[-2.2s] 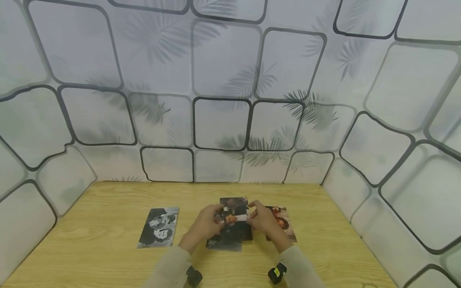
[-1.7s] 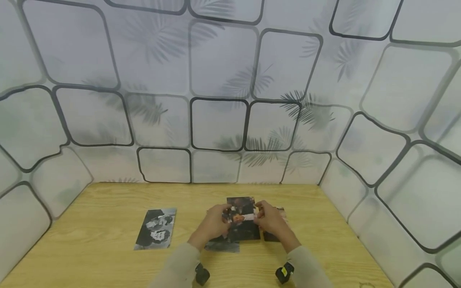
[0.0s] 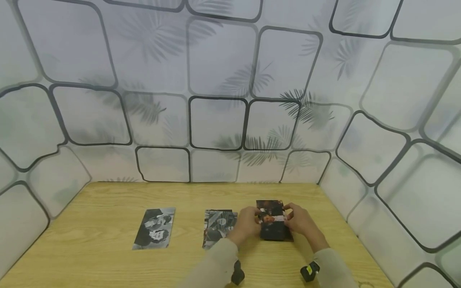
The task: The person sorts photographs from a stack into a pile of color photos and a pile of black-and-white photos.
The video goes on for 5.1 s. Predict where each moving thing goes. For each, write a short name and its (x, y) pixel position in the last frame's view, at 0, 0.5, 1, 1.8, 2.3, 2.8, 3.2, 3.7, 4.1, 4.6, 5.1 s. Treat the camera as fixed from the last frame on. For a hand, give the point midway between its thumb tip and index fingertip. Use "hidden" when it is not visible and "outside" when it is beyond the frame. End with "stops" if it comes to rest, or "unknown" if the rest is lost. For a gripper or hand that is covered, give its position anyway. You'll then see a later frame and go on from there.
left hand: (258, 219) (261, 223) (260, 223) (231, 219) (214, 219) (212, 220) (213, 221) (214, 220) (214, 220) (213, 216) (211, 214)
right hand: (284, 215) (286, 217) (287, 217) (257, 217) (240, 218) (238, 219) (238, 218) (237, 219) (237, 220) (235, 218) (233, 218)

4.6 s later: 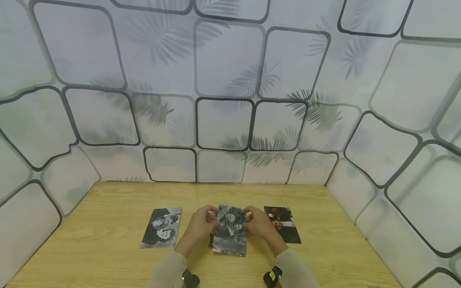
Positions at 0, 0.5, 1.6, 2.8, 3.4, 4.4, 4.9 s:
black-and-white photo of two people: (230, 228) (226, 228) (220, 222) (191, 222) (173, 222) (163, 226) (163, 226)
left hand: (219, 217) (217, 215) (211, 213) (179, 220) (162, 220) (150, 224) (150, 227)
right hand: (241, 219) (239, 218) (232, 218) (205, 218) (190, 218) (179, 223) (179, 224)

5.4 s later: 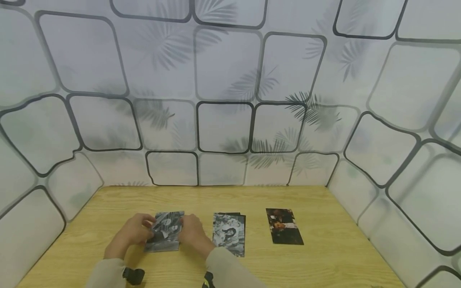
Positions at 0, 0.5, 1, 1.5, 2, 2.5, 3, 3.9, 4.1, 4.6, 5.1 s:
black-and-white photo of a dark-haired woman: (229, 234) (229, 234) (229, 234) (229, 234) (226, 233) (224, 234) (224, 235) (214, 231) (210, 231) (202, 230) (192, 229)
left hand: (154, 228) (174, 223) (204, 228) (213, 227) (216, 226) (213, 223) (212, 225) (203, 222) (200, 223) (192, 223) (181, 221)
right hand: (182, 228) (196, 221) (227, 214) (241, 219) (243, 221) (241, 221) (241, 221) (227, 223) (225, 223) (217, 223) (206, 221)

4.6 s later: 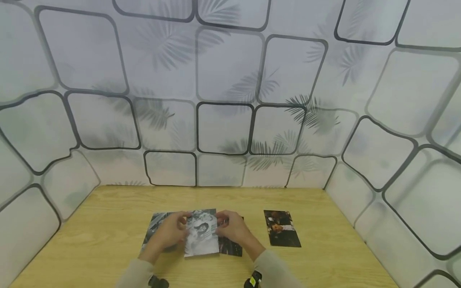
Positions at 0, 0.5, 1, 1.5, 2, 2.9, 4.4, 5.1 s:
black-and-white photo of a dark-haired woman: (202, 232) (190, 230) (177, 229) (171, 228) (163, 229) stops
left hand: (190, 224) (179, 222) (167, 221) (161, 220) (153, 222) (152, 224) (199, 220) (211, 223)
right hand: (215, 224) (204, 222) (193, 221) (187, 221) (180, 223) (179, 224) (220, 219) (241, 221)

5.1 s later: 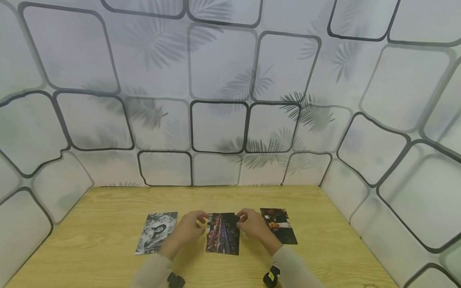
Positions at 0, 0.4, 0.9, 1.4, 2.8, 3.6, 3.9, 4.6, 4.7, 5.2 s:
color photo of a purple night cityscape: (223, 234) (223, 234) (222, 233) (222, 233) (226, 229) (231, 228) (235, 227) (249, 223) (253, 222) (268, 223)
left hand: (207, 223) (209, 223) (212, 222) (212, 220) (218, 221) (221, 222) (223, 222) (237, 221) (240, 220) (254, 221)
right hand: (237, 220) (241, 220) (240, 220) (240, 221) (237, 221) (242, 219) (244, 219) (259, 216) (263, 216) (277, 216)

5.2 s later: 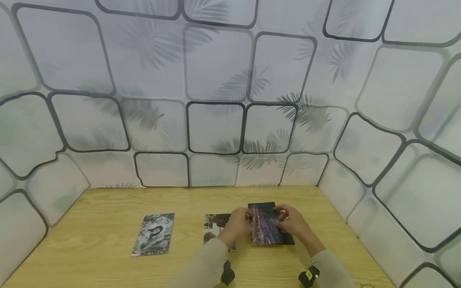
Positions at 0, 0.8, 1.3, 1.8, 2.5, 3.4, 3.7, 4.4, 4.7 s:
color photo of a purple night cityscape: (265, 223) (274, 224) stops
left hand: (251, 222) (259, 227) (263, 228) (265, 226) (258, 222) (209, 221) (206, 223) (206, 227) (206, 227)
right hand: (275, 217) (284, 218) (286, 219) (285, 221) (282, 221) (238, 219) (234, 220) stops

